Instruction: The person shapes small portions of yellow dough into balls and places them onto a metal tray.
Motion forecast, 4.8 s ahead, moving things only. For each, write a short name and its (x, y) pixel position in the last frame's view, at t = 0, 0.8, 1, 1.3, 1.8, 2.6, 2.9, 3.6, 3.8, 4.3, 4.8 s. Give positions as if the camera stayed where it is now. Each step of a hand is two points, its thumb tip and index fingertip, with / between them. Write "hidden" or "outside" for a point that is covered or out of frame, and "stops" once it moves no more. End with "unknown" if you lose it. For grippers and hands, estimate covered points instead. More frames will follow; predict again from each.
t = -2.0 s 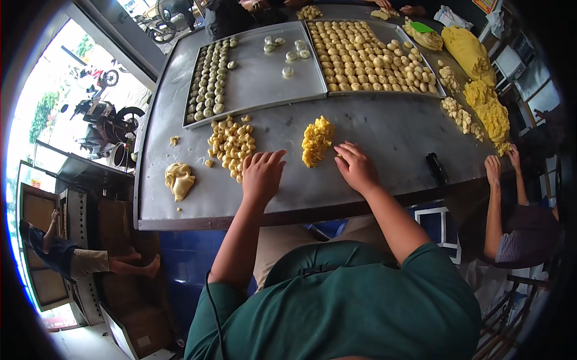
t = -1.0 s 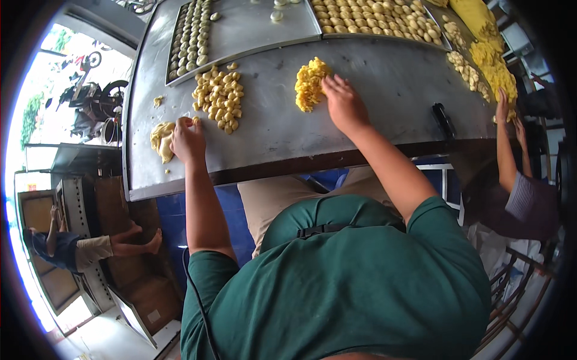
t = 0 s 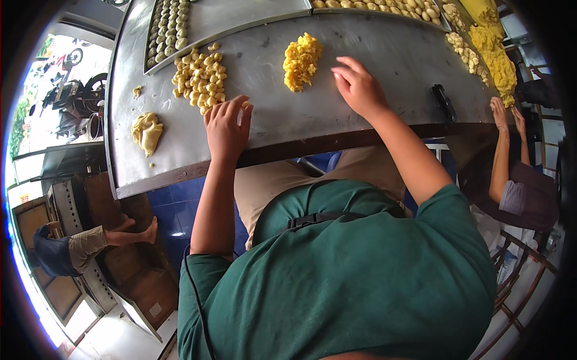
pale dough piece for wrapping: (245, 105) (250, 110) (250, 111) (252, 113) (254, 116) (282, 102) (266, 126) (266, 119) (268, 113) (270, 123) (260, 103)
yellow filling portion: hidden (333, 92) (331, 70) (331, 70) (309, 85) (285, 100) (271, 123) hidden hidden hidden hidden
left hand: (252, 108)/(246, 101) (249, 114)/(247, 110) (251, 109)/(246, 107) (272, 68)/(263, 74) (246, 92)/(241, 92) (250, 101)/(273, 93) (288, 139)/(277, 117) (288, 127)/(280, 107) (288, 123)/(280, 103) (295, 123)/(289, 113) (252, 89)/(245, 63)
right hand: (334, 79)/(331, 67) (332, 100)/(329, 80) (327, 80)/(329, 59) (327, 79)/(329, 58) (315, 94)/(311, 81) (295, 111)/(293, 98) (288, 129)/(280, 122) (287, 125)/(278, 119) (286, 120)/(277, 118) (278, 108)/(272, 70) (274, 100)/(268, 93)

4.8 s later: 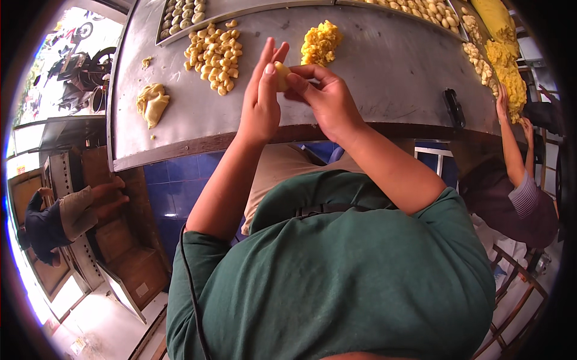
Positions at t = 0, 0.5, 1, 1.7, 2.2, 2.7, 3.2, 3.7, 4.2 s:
yellow filling portion: hidden hidden hidden hidden hidden (332, 78) (344, 77) hidden hidden
left hand: (269, 66)/(264, 41) (277, 63)/(249, 40) (266, 83)/(245, 51) (269, 86)/(266, 57) (258, 81)/(257, 57) (265, 82)/(259, 69) (238, 73)/(242, 60) (210, 68)/(199, 62) (264, 91)/(258, 84)
right hand: (290, 80)/(284, 73) (290, 90)/(289, 82) (327, 39)/(326, 31) (343, 68)/(344, 62) (331, 77)/(324, 67) (338, 83)/(332, 72) (345, 79)/(342, 66) (320, 82)/(318, 76) (329, 78)/(320, 64)

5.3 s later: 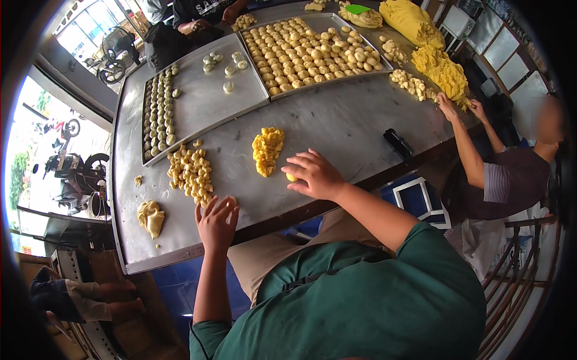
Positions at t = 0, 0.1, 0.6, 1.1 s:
yellow filling portion: (291, 176) (290, 168) (282, 158) (285, 157)
small pale dough piece: hidden (231, 202) (250, 177) (232, 204)
left hand: (232, 205)/(229, 204) (231, 202)/(228, 201) (256, 179)/(250, 173) (232, 204)/(228, 199)
right hand: (289, 180)/(282, 167) (288, 174)/(282, 157) (283, 164)/(278, 150) (285, 163)/(281, 150)

